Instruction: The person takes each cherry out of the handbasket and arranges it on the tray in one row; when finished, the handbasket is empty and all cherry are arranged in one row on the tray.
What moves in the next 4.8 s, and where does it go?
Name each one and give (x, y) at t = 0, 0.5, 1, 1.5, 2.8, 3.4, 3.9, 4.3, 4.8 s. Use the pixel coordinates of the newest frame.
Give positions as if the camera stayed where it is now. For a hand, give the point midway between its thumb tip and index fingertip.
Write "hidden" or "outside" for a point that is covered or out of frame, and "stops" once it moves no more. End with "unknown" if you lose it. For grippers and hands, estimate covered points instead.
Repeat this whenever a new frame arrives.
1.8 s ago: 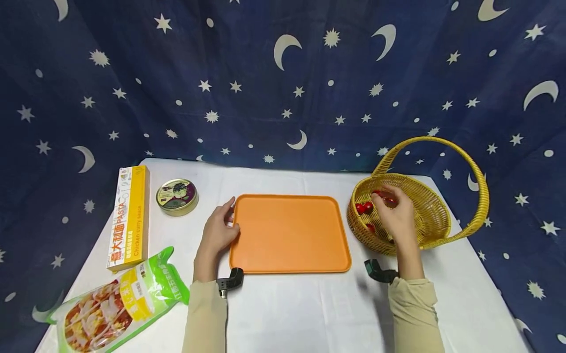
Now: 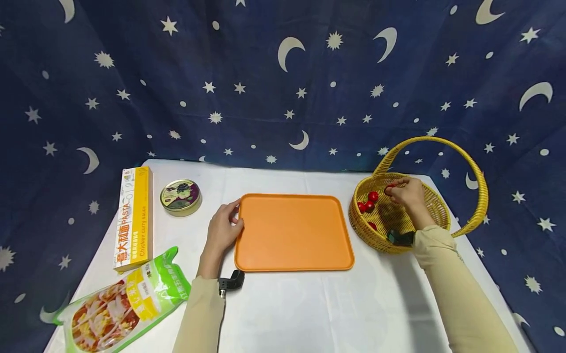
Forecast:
dark red cherry: (390, 188) (376, 181) (392, 184) (395, 185) (273, 200) (268, 199) (248, 201) stops
right hand: (391, 189) (374, 179) (394, 184) (396, 186) (278, 201) (275, 200) (285, 191) (350, 175) (388, 200)

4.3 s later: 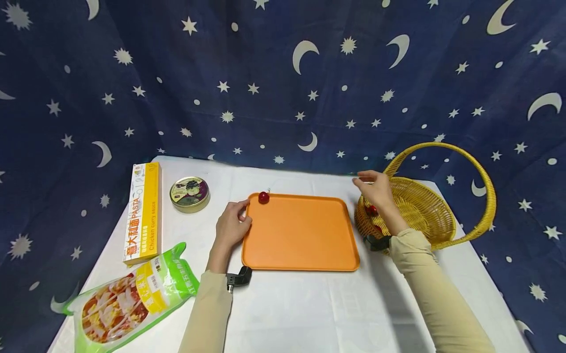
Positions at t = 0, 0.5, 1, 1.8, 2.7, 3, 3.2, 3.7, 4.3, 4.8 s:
dark red cherry: (380, 201) (380, 201) (385, 206) (379, 201) (315, 189) (285, 196) (276, 197) (271, 198) stops
right hand: (358, 178) (395, 204) (389, 206) (381, 200) (318, 188) (289, 196) (279, 198) (274, 198) (284, 195) (340, 184)

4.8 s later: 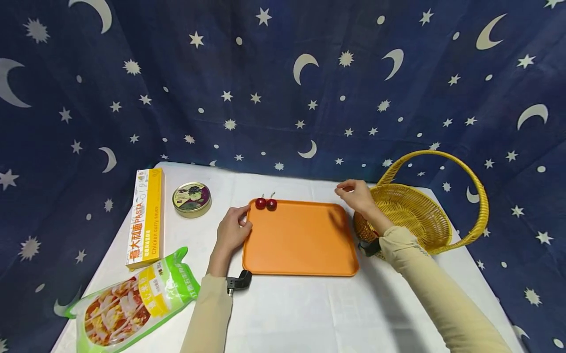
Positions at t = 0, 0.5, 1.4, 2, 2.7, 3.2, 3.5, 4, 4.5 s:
red cherry: (371, 216) (371, 216) (372, 204) (372, 196) (319, 197) (289, 203) (284, 203) stops
right hand: (339, 190) (380, 197) unknown

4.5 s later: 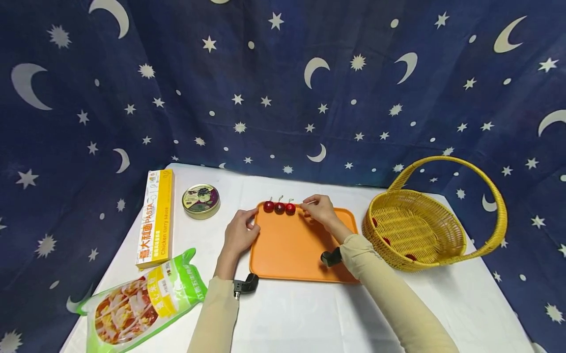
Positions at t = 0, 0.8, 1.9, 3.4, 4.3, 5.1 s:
bright red cherry: (375, 223) hidden (378, 223) (306, 207) (299, 209) (300, 210)
right hand: (304, 205) (381, 200) (375, 221) (310, 207) (305, 208) (349, 195)

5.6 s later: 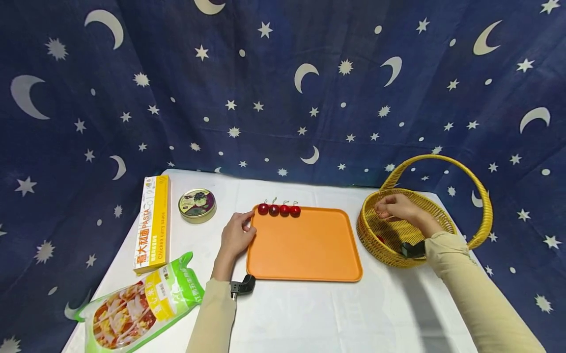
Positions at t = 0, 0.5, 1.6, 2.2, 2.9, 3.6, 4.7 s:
dark red cherry: (380, 239) (380, 235) (379, 226) (372, 196) (321, 200) (306, 211) (306, 211)
right hand: (378, 209) (381, 234) (381, 226) (374, 195) (324, 200) (309, 209) (311, 210)

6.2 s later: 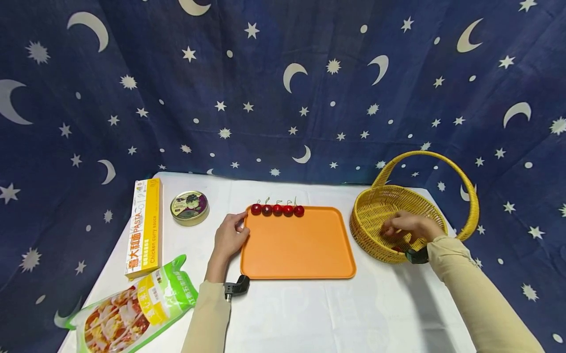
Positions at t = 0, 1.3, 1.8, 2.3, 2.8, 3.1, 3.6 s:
red cherry: hidden (369, 227) (362, 207) (334, 202) (318, 201) (313, 205) (310, 209)
right hand: (385, 232) (365, 223) (361, 206) (334, 201) (319, 200) (316, 203) (314, 207)

